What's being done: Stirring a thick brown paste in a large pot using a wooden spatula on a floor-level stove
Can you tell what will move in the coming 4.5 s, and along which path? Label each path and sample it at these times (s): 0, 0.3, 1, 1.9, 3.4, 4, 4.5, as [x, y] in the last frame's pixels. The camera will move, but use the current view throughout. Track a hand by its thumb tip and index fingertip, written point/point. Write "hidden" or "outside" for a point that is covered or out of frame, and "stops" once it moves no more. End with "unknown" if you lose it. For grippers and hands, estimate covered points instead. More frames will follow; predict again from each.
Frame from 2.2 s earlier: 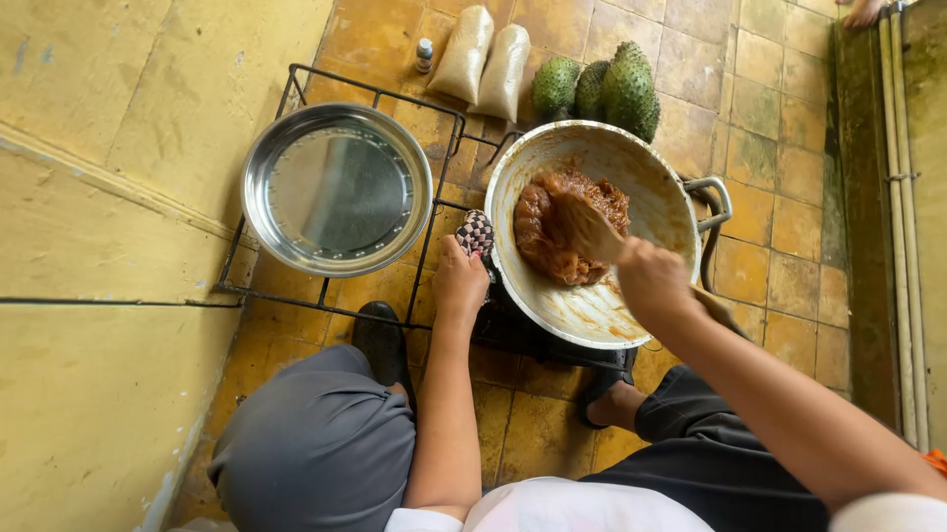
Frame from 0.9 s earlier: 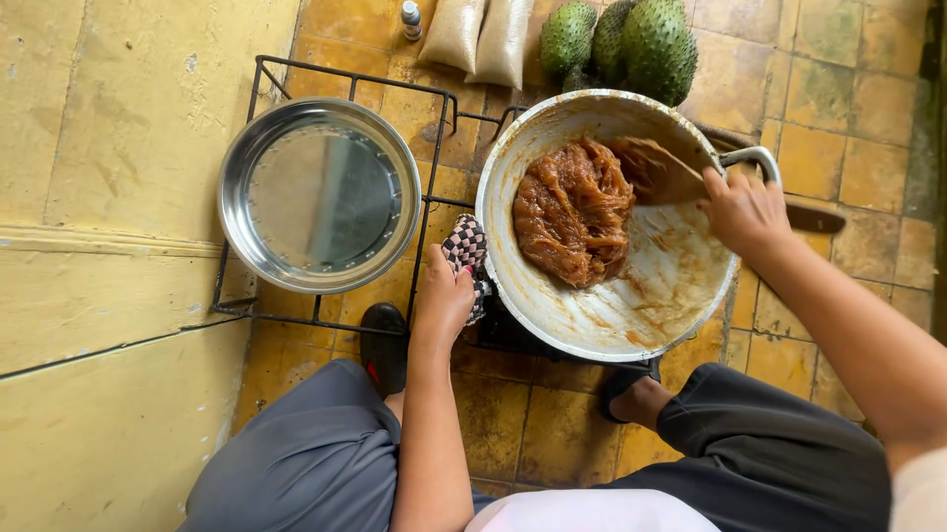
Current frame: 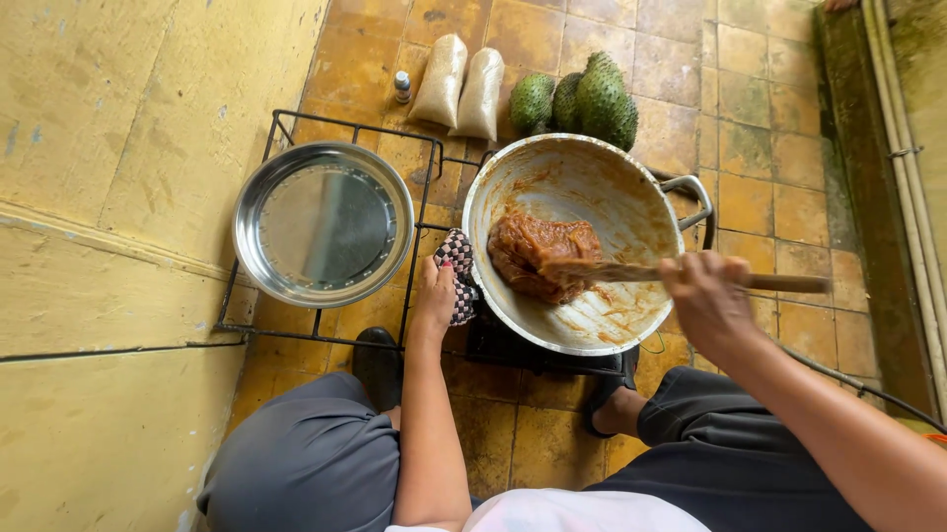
wooden spatula: [651, 273] [682, 234] [621, 293] [651, 295] [574, 291] [629, 262] [685, 216]
left hand: [444, 267]/[448, 272] [444, 268]/[436, 258] [454, 276]/[443, 274] [455, 265]/[448, 262] [460, 273]/[446, 272] [458, 266]/[445, 261] [447, 265]/[432, 247]
right hand: [686, 285]/[670, 270] [710, 233]/[694, 213] [628, 304]/[633, 302] [665, 290]/[630, 300] [570, 311]/[586, 314] [639, 259]/[615, 265] [699, 228]/[653, 248]

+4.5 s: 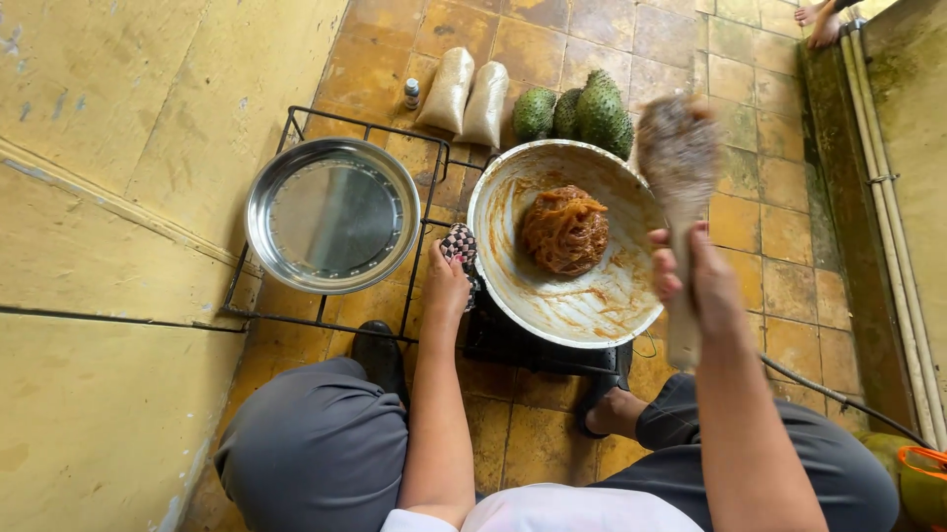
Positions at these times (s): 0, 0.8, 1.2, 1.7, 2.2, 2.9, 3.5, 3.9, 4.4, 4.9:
wooden spatula: [681, 214] [637, 310] [529, 245] [584, 274] [588, 282] [616, 321] [662, 297] [691, 275] [702, 274] [630, 189]
left hand: [452, 258]/[439, 241] [458, 258]/[449, 262] [460, 263]/[445, 260] [461, 260]/[451, 259] [463, 258]/[452, 255] [462, 257]/[452, 254] [462, 257]/[451, 254] [460, 259]/[451, 259] [463, 255]/[449, 254] [457, 277]/[443, 267]
right hand: [693, 226]/[651, 244] [652, 319]/[654, 315] [522, 254]/[521, 265] [594, 270]/[568, 280] [599, 277]/[574, 291] [623, 307]/[608, 354] [673, 314]/[693, 318] [700, 284]/[722, 309] [724, 282]/[727, 305] [642, 201]/[636, 175]

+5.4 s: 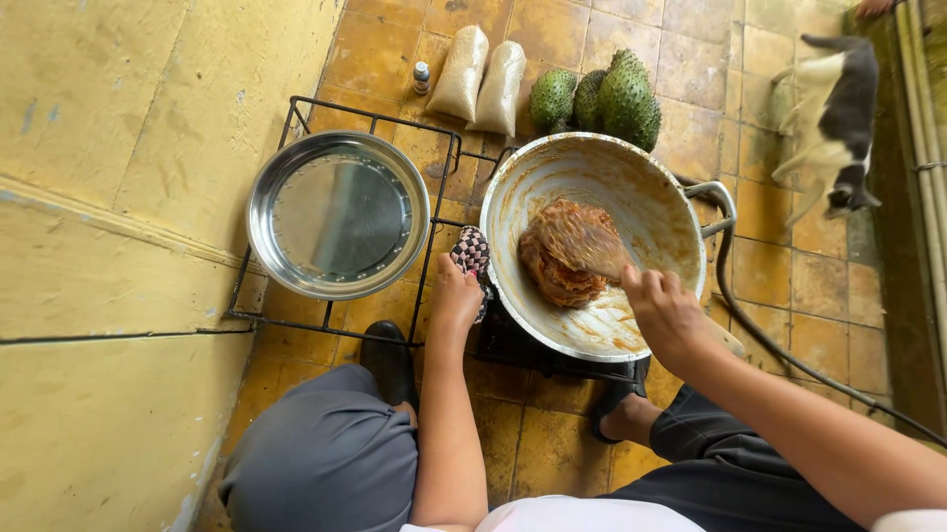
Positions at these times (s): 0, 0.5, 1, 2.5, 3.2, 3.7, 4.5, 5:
wooden spatula: [621, 266] [665, 278] [705, 240] [607, 191] [710, 270] [678, 197] [607, 195] [707, 221]
right hand: [653, 311]/[632, 274] [703, 299]/[689, 276] [723, 250]/[712, 240] [641, 195]/[613, 183] [737, 285]/[723, 270] [699, 211]/[691, 195] [642, 199]/[622, 192] [723, 236]/[717, 225]

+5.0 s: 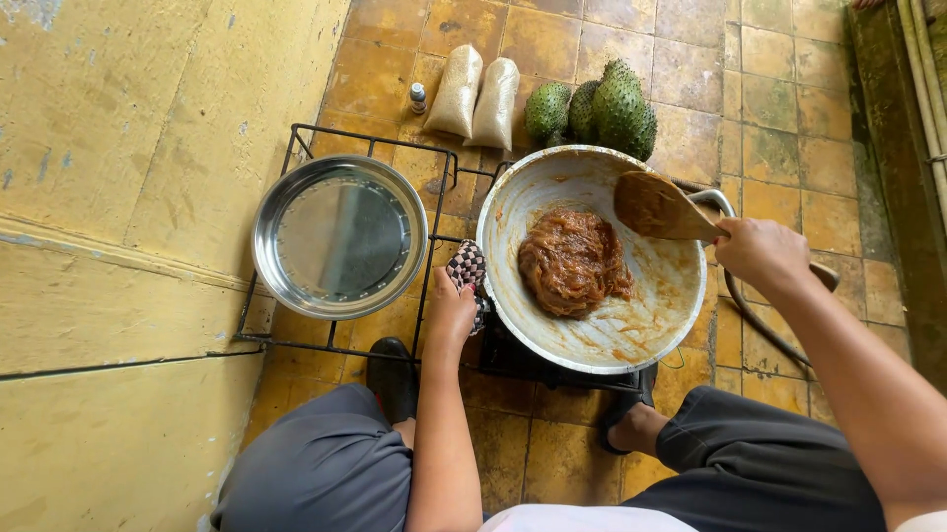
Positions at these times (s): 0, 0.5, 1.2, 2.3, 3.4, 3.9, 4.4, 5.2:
wooden spatula: [704, 228] [658, 206] [600, 203] [725, 285] [745, 270] [745, 269] [753, 290] [707, 289]
right hand: [721, 242]/[715, 231] [679, 215]/[668, 201] [623, 204]/[604, 196] [734, 302]/[732, 273] [762, 279]/[772, 298] [758, 267]/[769, 287] [768, 281]/[786, 311] [724, 290]/[737, 305]

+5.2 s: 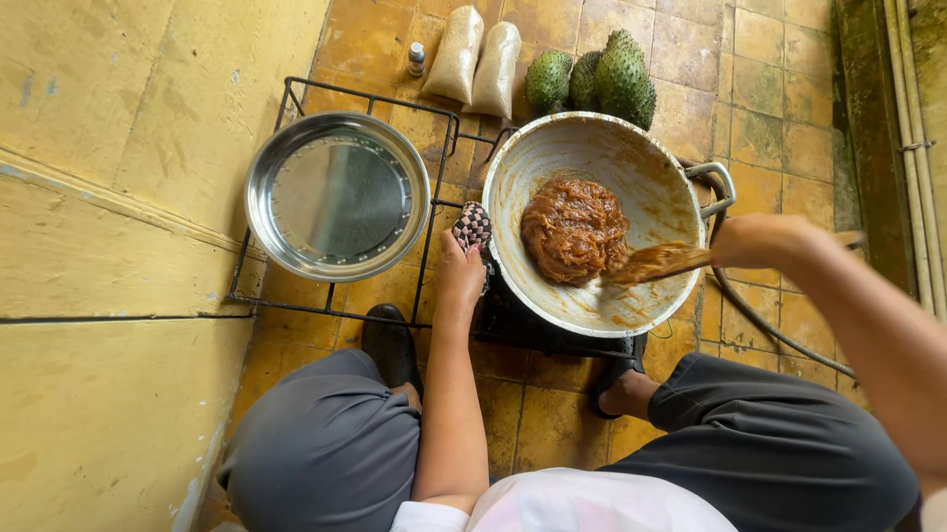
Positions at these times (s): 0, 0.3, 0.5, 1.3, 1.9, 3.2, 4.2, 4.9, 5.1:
wooden spatula: [704, 257] [667, 276] [717, 257] [565, 254] [644, 292] [734, 264] [739, 267] [689, 278] [680, 265]
right hand: [720, 258]/[732, 273] [687, 281]/[692, 298] [729, 257]/[733, 272] [579, 269]/[577, 274] [655, 310]/[627, 310] [756, 262]/[761, 291] [759, 262]/[781, 274] [695, 279]/[718, 296] [687, 267]/[690, 264]

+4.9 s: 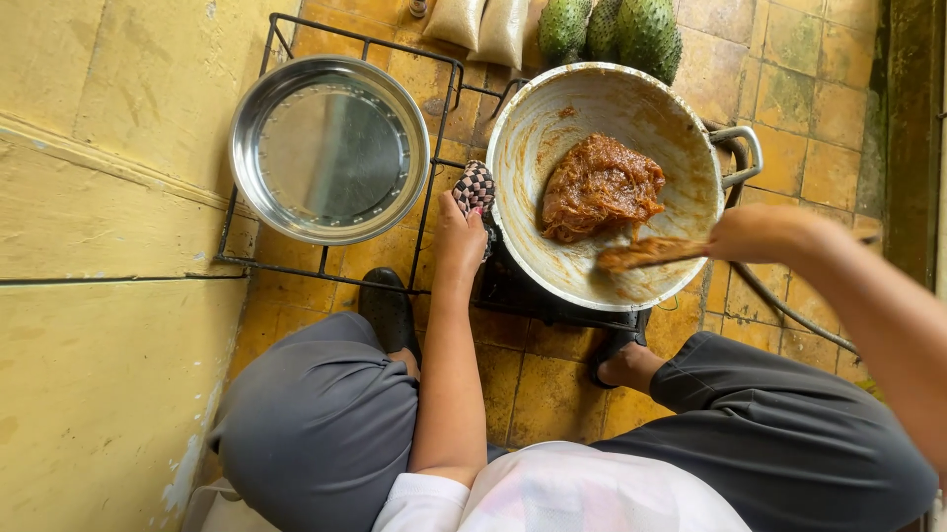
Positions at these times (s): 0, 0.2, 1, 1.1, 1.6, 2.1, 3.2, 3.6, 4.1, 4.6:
wooden spatula: [701, 248] [693, 234] [581, 229] [574, 215] [660, 256] [661, 249] [586, 190] [664, 250] [721, 187] [635, 223]
right hand: [708, 250]/[731, 269] [701, 237]/[704, 234] [588, 252]/[596, 252] [580, 217]/[577, 230] [672, 263]/[646, 271] [670, 253]/[656, 259] [591, 184]/[573, 205] [678, 259]/[655, 270] [725, 210]/[710, 219] [650, 253]/[655, 255]

